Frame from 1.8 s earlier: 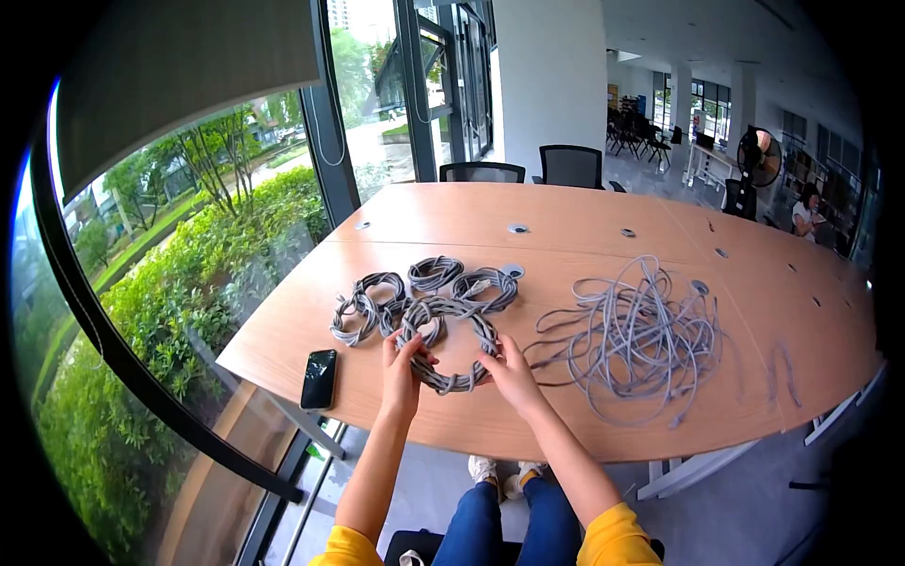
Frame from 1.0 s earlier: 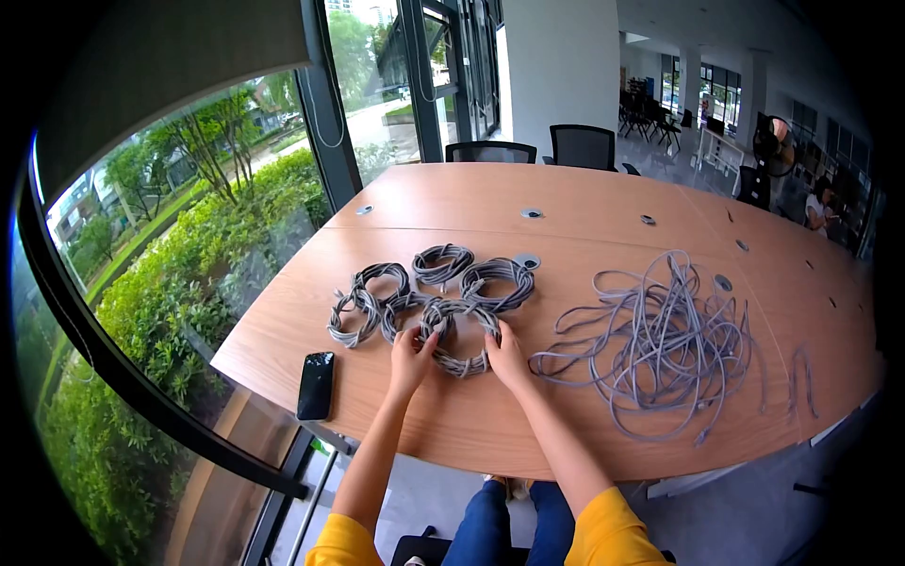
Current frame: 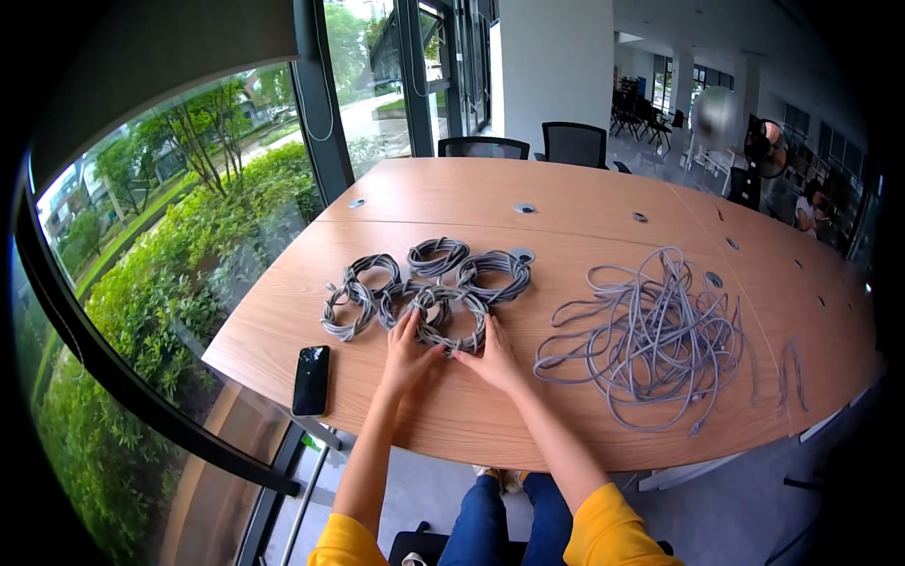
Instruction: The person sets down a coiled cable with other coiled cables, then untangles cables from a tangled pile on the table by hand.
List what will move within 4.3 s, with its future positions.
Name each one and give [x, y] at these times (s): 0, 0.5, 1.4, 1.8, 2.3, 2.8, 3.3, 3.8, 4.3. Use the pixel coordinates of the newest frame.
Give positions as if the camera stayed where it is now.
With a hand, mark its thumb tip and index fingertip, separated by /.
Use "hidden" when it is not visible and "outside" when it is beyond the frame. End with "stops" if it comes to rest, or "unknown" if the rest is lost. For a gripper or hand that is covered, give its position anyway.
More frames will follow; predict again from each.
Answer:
tangled pile of grey cables: [656, 337] [656, 337] [656, 337] [656, 337] [656, 337] [684, 350] [680, 349] [676, 340] [666, 340]
long loose grey cable: hidden hidden hidden hidden [708, 396] [712, 366] [686, 426] [714, 396] [790, 333]
left hand: [441, 350]/[415, 311] [440, 343]/[414, 305] [625, 417]/[632, 391] [691, 426]/[699, 407] [703, 423]/[706, 408] [702, 378]/[710, 373] [696, 441]/[684, 439] [678, 326]/[672, 293] [602, 280]/[595, 267]
right hand: [455, 354]/[490, 312] [453, 347]/[488, 308] [634, 459]/[637, 462] [699, 434]/[696, 439] [714, 406]/[720, 384] [712, 382]/[723, 356] [704, 393]/[692, 396] [717, 371]/[711, 365] [804, 341]/[801, 336]

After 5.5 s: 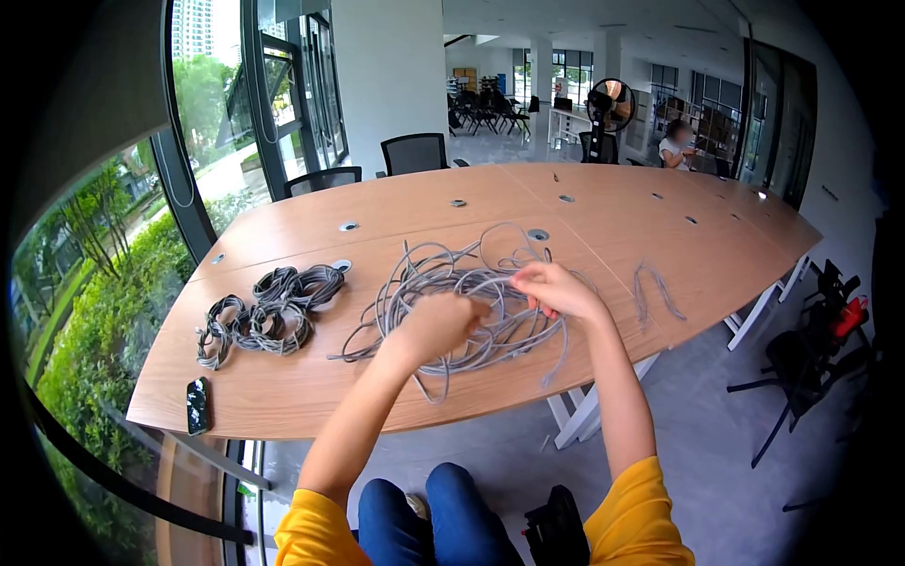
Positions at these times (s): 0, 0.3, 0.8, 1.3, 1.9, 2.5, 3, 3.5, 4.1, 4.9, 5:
tangled pile of grey cables: [460, 304] [467, 310] [457, 332] [457, 332] [449, 312] [447, 313] [455, 312] stops
long loose grey cable: [530, 290] [590, 221] [510, 326] [608, 393] [504, 387] [461, 409] [501, 405] [512, 371] [605, 334] [488, 367] [484, 365]
left hand: [473, 325]/[481, 313] [469, 302]/[460, 277] [412, 259]/[474, 274] [510, 409]/[502, 364] [466, 345]/[460, 345] [461, 369]/[462, 353] [446, 340]/[449, 336] [444, 331]/[442, 323] [426, 315]/[431, 320] [408, 304]/[424, 316] [405, 302]/[424, 315]
right hand: [514, 283]/[515, 282] [622, 195]/[601, 202] [585, 303]/[563, 309] [646, 258]/[632, 285] [498, 350]/[517, 353] [472, 389]/[481, 381] [508, 371]/[515, 368] [532, 339]/[540, 344] [631, 326]/[631, 321] [502, 340]/[508, 308] [502, 346]/[505, 313]

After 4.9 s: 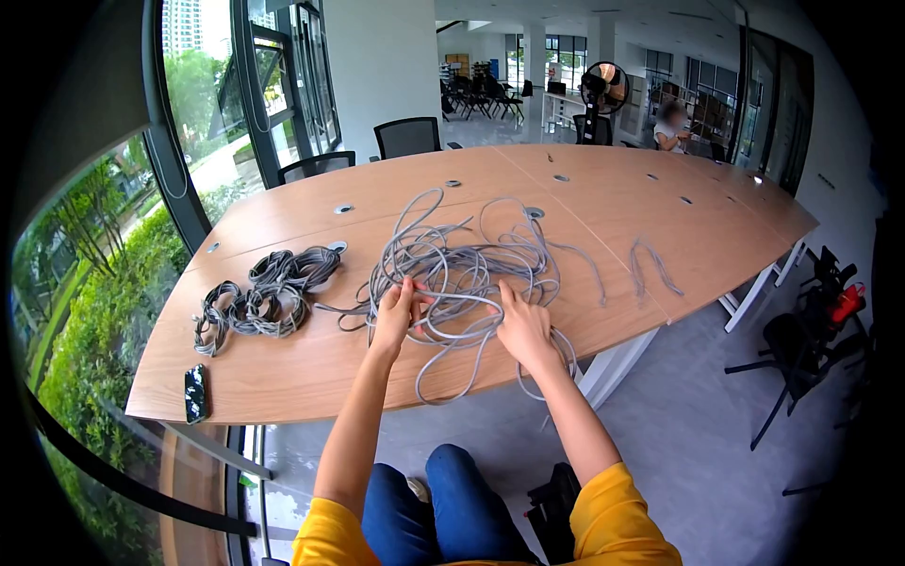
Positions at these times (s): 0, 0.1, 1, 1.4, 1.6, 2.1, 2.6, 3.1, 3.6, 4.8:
tangled pile of grey cables: [455, 280] [456, 279] [454, 280] [452, 280] [452, 278] [452, 282] [453, 284] [449, 281] [446, 287] [436, 283]
long loose grey cable: [488, 340] [484, 339] [587, 333] [579, 375] [554, 438] [527, 456] [480, 411] [456, 376] [524, 348] [516, 335]
left hand: [406, 277]/[422, 289] [402, 275]/[422, 288] [396, 273]/[400, 267] [433, 286]/[421, 300] [436, 273]/[420, 295] [422, 265]/[423, 292] [426, 269]/[429, 297] [424, 269]/[433, 296] [399, 263]/[413, 283] [438, 286]/[442, 305]
right hand: [501, 312]/[506, 280] [501, 319]/[503, 286] [594, 319]/[596, 330] [564, 359]/[586, 379] [510, 422]/[544, 437] [504, 438]/[517, 447] [489, 366]/[496, 366] [454, 334]/[472, 339] [491, 313]/[474, 320] [450, 311]/[446, 300]

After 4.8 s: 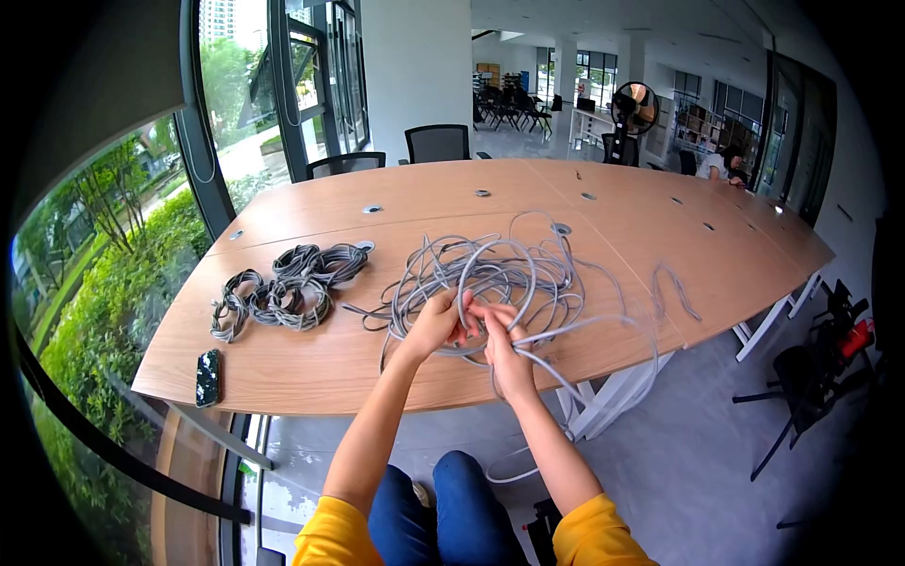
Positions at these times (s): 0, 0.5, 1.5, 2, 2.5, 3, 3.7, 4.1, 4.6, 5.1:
tangled pile of grey cables: [474, 290] [475, 296] [479, 296] [478, 292] [474, 291] [477, 295] [477, 305] [486, 304] [486, 311] [489, 311]
long loose grey cable: [544, 347] [563, 373] [523, 385] [455, 376] [442, 372] [473, 385] [635, 408] [522, 430] [496, 419] [520, 397]
left hand: [471, 293]/[472, 312] [462, 296]/[462, 291] [455, 318]/[461, 307] [458, 328]/[464, 305] [434, 327]/[422, 314] [421, 306]/[415, 295] [408, 296]/[400, 292] [469, 356]/[467, 310] [479, 292]/[467, 296] [498, 289]/[493, 286]
right hand: [482, 319]/[478, 308] [555, 313]/[541, 326] [489, 346]/[496, 337] [464, 352]/[464, 329] [445, 347]/[454, 343] [449, 365]/[462, 380] [614, 375]/[616, 392] [507, 408]/[511, 409] [496, 409]/[496, 387] [528, 408]/[515, 381]

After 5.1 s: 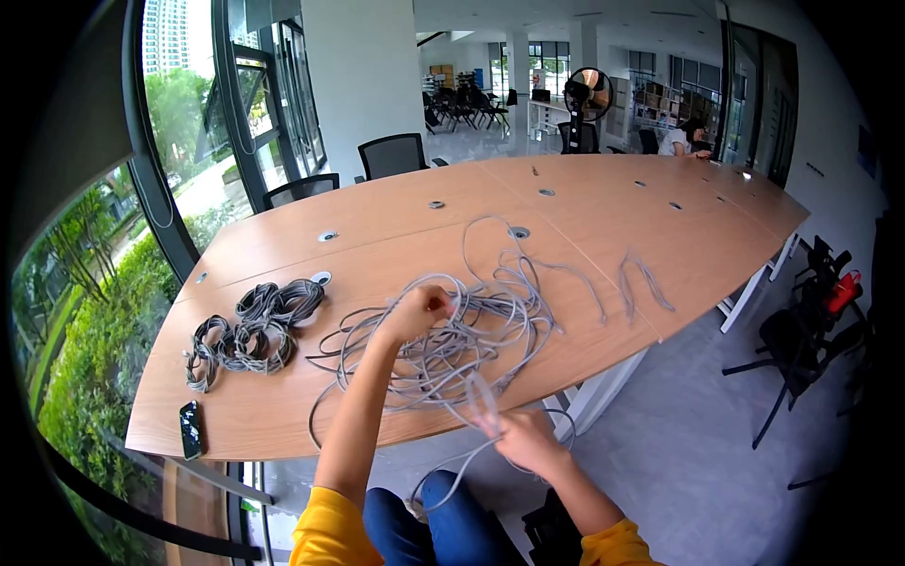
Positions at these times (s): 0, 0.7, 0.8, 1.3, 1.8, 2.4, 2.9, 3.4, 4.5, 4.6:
tangled pile of grey cables: [445, 337] [431, 350] [429, 352] [429, 356] [426, 357] [433, 353] [418, 355] [422, 360] [418, 372] [418, 372]
long loose grey cable: [484, 424] [547, 329] [546, 327] [519, 368] [555, 356] [527, 355] [510, 381] [497, 374] [517, 384] [509, 384]
left hand: [451, 314]/[446, 312] [413, 326]/[416, 323] [414, 328]/[420, 330] [419, 325]/[423, 335] [409, 310]/[408, 323] [405, 296]/[396, 314] [382, 317]/[390, 296] [399, 369]/[386, 304] [386, 312]/[401, 310] [389, 317]/[403, 309]
right hand: [494, 434]/[476, 410] [525, 314]/[504, 324] [516, 319]/[508, 328] [493, 321]/[514, 326] [509, 320]/[507, 314] [468, 356]/[460, 349] [462, 335]/[457, 326] [461, 324]/[460, 343] [438, 354]/[429, 346] [439, 353]/[432, 346]

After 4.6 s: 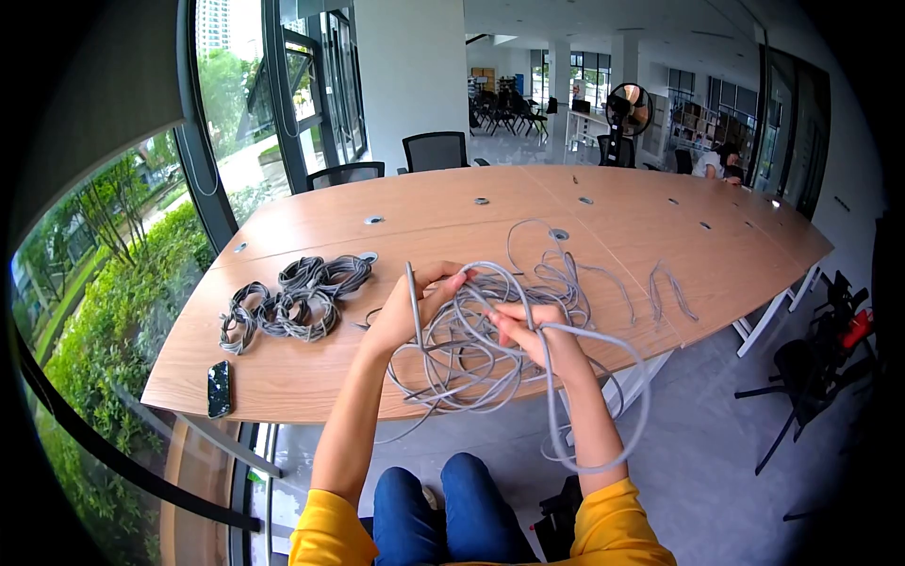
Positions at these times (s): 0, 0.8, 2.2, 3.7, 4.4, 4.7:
tangled pile of grey cables: [478, 337] [470, 330] [468, 332] [465, 297] [458, 309] [463, 320]
long loose grey cable: [559, 354] [632, 357] [441, 522] [403, 449] [400, 448] [435, 459]
left hand: [460, 282]/[471, 279] [393, 277]/[389, 258] [441, 366]/[454, 375] [399, 399]/[416, 389] [401, 361]/[400, 347] [425, 335]/[416, 329]
right hand: [499, 321]/[492, 315] [685, 283]/[643, 296] [433, 496]/[416, 481] [501, 250]/[506, 264] [479, 264]/[498, 262] [463, 280]/[485, 272]

